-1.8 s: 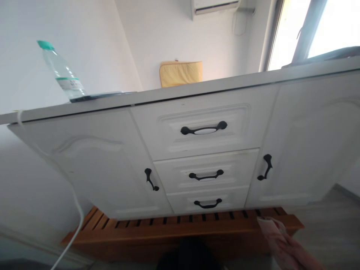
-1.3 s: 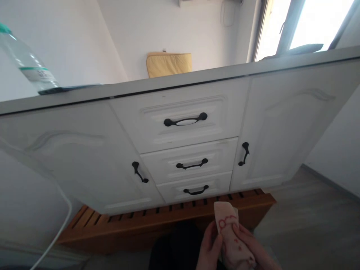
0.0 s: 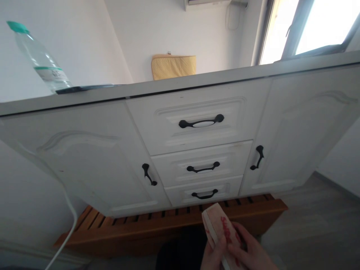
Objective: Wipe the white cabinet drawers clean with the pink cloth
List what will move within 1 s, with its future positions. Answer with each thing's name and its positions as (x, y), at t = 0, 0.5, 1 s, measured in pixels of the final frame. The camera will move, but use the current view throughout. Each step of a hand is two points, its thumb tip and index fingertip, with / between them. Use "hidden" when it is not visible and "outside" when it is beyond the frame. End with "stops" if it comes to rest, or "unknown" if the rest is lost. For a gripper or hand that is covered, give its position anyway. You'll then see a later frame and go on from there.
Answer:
pink cloth with red print: (220, 229) (223, 231) (225, 237)
left hand: (220, 237)/(226, 227) (221, 233)/(217, 226) (222, 242)/(219, 225)
right hand: (229, 240)/(225, 226) (225, 238)/(226, 233) (238, 239)/(233, 221)

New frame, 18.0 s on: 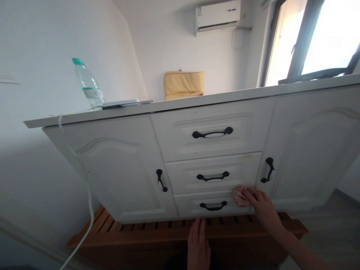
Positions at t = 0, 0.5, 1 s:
pink cloth with red print: (241, 197) (260, 249) (269, 225)
white drawer with black handle: (213, 204) (214, 204) (218, 235)
left hand: (201, 242)/(203, 223) (214, 219)/(217, 208) outside
right hand: (256, 203)/(242, 192) (267, 260)/(262, 245) (278, 241)/(271, 225)

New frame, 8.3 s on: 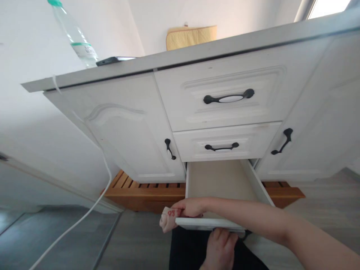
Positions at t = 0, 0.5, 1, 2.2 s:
pink cloth with red print: (169, 218) (261, 234) hidden (200, 166)
white drawer with black handle: (225, 208) (222, 209) (228, 198) (222, 172)
left hand: (232, 242)/(236, 236) (230, 239)/(236, 234) (226, 225)/(232, 217) (183, 233)/(186, 221)
right hand: (181, 223)/(176, 219) (270, 226)/(260, 231) unknown

